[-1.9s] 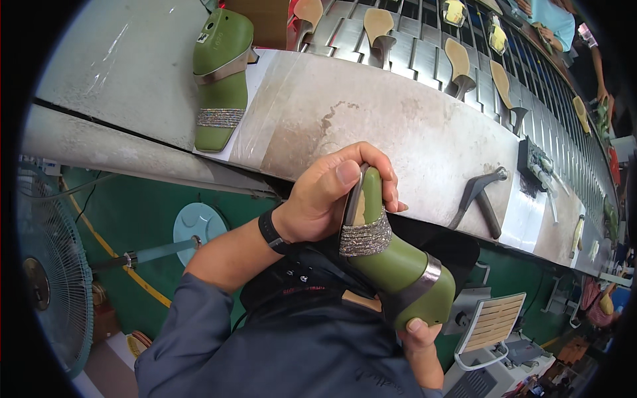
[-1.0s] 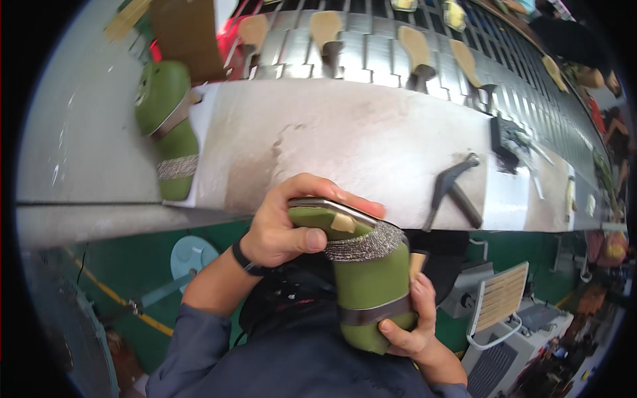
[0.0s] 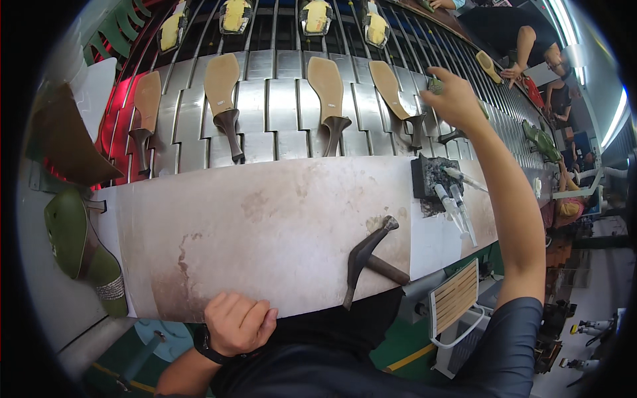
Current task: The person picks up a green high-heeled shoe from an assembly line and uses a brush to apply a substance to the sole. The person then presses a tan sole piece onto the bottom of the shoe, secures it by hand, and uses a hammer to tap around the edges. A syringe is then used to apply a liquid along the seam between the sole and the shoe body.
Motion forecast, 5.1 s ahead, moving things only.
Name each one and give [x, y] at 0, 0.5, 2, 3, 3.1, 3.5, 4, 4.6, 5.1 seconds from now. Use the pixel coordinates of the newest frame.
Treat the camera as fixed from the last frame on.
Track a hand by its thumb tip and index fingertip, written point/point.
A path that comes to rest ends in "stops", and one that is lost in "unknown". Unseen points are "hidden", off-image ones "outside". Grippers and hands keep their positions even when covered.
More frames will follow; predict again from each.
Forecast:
green high-heeled shoe on a last with rhinestone strap: [375, 27] [375, 27] [205, 149] [294, 158] [296, 164] [261, 141] [288, 166] [336, 187] [263, 198]
tan sole with metallic high heel: [392, 98] [420, 30] [335, 224] [291, 228] [294, 228] [321, 229] [340, 290] [387, 217] [344, 252]
left hand: [270, 304]/[265, 303] [273, 318]/[265, 312] [192, 260]/[178, 213] [171, 187]/[209, 161] [171, 197]/[204, 164] [159, 195]/[202, 165] [167, 321]/[206, 222] [271, 378]/[266, 296] [231, 368]/[235, 284]
right hand: [425, 91]/[435, 66] [425, 40]/[425, 52] [338, 223]/[319, 219] [313, 236]/[312, 268] [309, 233]/[312, 265] [342, 284]/[343, 278] [332, 323]/[323, 309] [384, 229]/[371, 210] [279, 368]/[298, 335]

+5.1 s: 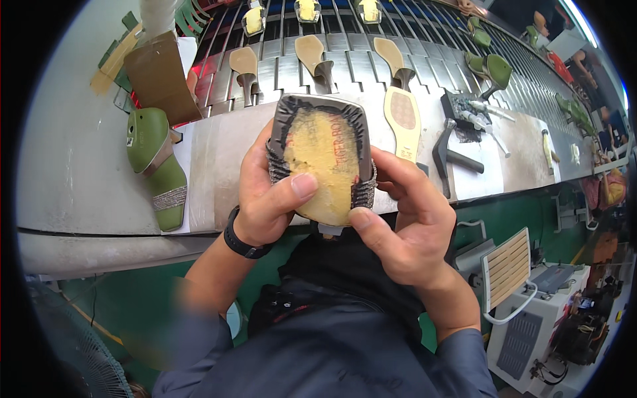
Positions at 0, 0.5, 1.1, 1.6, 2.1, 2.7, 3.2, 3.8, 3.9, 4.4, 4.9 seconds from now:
green high-heeled shoe on a last with rhinestone strap: [322, 164] [342, 188] [304, 189] [304, 190] [307, 189] stops
left hand: [310, 170]/[322, 118] [347, 230]/[348, 161] [332, 205]/[328, 182] [334, 203]/[339, 173] [340, 201]/[355, 168] [336, 197]/[350, 166] stops
right hand: [350, 210]/[371, 142] [369, 231]/[383, 171] [365, 208]/[373, 187] [354, 185]/[355, 191] [358, 191]/[359, 195] [352, 193]/[356, 194] [353, 199]/[360, 199] [345, 201]/[356, 190] [349, 201]/[361, 188] [351, 197]/[359, 194] [360, 205]/[367, 202]

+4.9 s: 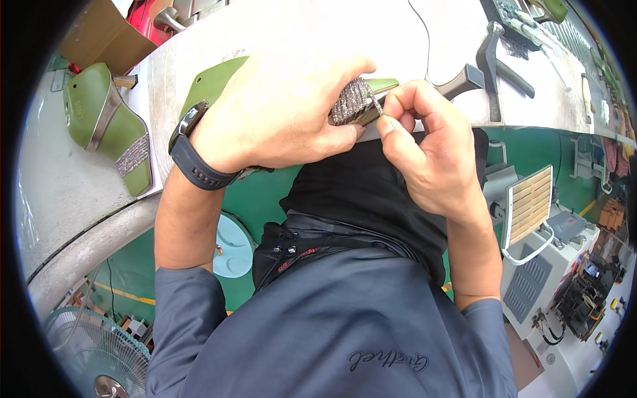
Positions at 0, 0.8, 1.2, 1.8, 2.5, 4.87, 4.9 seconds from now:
green high-heeled shoe on a last with rhinestone strap: [302, 101] [305, 101] [303, 100] [304, 99] [305, 101] [336, 258] [336, 257]
left hand: [341, 117]/[363, 63] [349, 113]/[372, 71] [342, 116]/[356, 74] [343, 113]/[352, 73] [340, 115]/[358, 71] [325, 292]/[311, 285] [325, 292]/[313, 284]
right hand: [381, 121]/[391, 118] [365, 119]/[369, 119] [363, 116]/[368, 114] [363, 115]/[366, 117] [369, 117]/[378, 116] [371, 265]/[377, 268] [372, 266]/[379, 271]

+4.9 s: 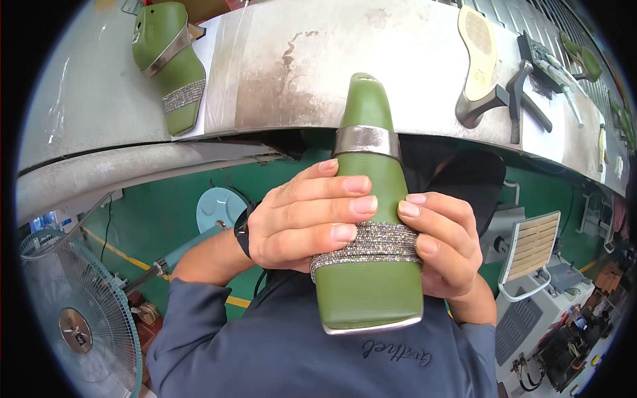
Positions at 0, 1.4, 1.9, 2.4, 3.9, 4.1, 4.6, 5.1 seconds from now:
green high-heeled shoe on a last with rhinestone strap: [369, 212] [414, 169] [426, 13] outside [439, 38] [430, 6] [407, 27] [422, 40]
tan sole with metallic high heel: [480, 65] [480, 65] [480, 65] hidden [474, 198] [463, 158] [465, 120] [479, 139]
left hand: [348, 250]/[348, 226] [392, 202]/[426, 129] outside outside outside outside [482, 142]/[475, 15] outside/[491, 28]
right hand: [395, 234]/[408, 227] [414, 197]/[446, 136] [472, 41]/[451, 1] outside [473, 226]/[451, 173] [468, 167]/[422, 136] [465, 156]/[421, 135] [466, 165]/[426, 153]

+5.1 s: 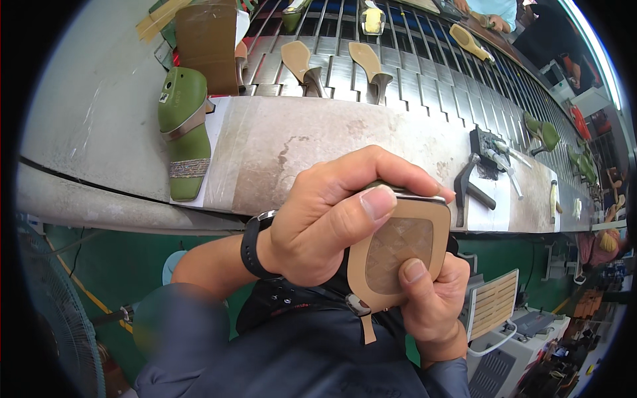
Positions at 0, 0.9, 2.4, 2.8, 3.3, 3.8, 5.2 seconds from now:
green high-heeled shoe on a last with rhinestone strap: [383, 204] [399, 182] [355, 208] [345, 207] [330, 193] [351, 183] [345, 188]
tan sole with metallic high heel: [396, 257] [440, 211] [344, 230] [317, 228] [305, 206] [336, 192] [355, 201]
left hand: [388, 194]/[425, 181] [411, 92]/[441, 109] [314, 124]/[351, 140] [327, 168]/[320, 152] [317, 156]/[302, 129] [358, 133]/[345, 112] [321, 114]/[373, 148]
right hand: [406, 256]/[382, 249] [469, 184]/[427, 182] [365, 256]/[366, 250] [333, 259]/[340, 252] [329, 249]/[339, 247] [363, 218]/[394, 185] [376, 201]/[368, 174]

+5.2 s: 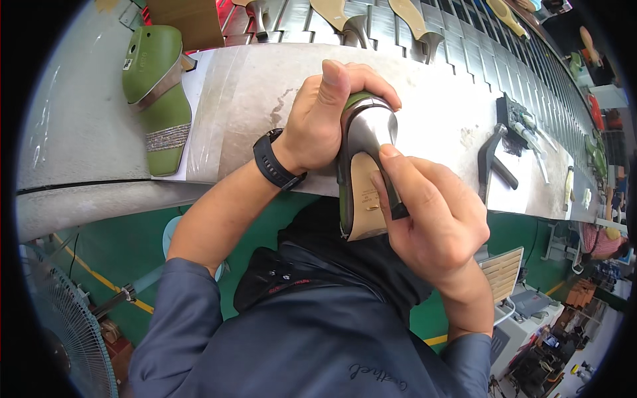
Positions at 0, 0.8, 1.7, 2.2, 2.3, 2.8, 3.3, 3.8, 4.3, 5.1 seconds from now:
green high-heeled shoe on a last with rhinestone strap: [356, 159] [361, 149] [375, 150] [376, 150] [377, 149] [384, 153] [378, 140] [390, 152] [389, 153] [393, 148]
tan sole with metallic high heel: [370, 179] [386, 158] [405, 150] [406, 153] [408, 154] [413, 155] [407, 141] [382, 185] [381, 184] [387, 182]
left hand: [324, 56]/[393, 105] [412, 63]/[411, 79] [430, 63]/[424, 80] [411, 40]/[421, 72] [414, 40]/[419, 71] [421, 43]/[421, 74] [381, 48]/[378, 49] [362, 209]/[378, 150] [369, 214]/[379, 157] [373, 209]/[383, 161]
right hand: [395, 177]/[391, 144] [406, 115]/[410, 91] [390, 137]/[417, 147] [395, 125]/[400, 122] [393, 125]/[397, 118] [402, 113]/[400, 108] [382, 102]/[396, 95] [391, 191]/[409, 121] [379, 192]/[399, 126] [399, 183]/[406, 123]

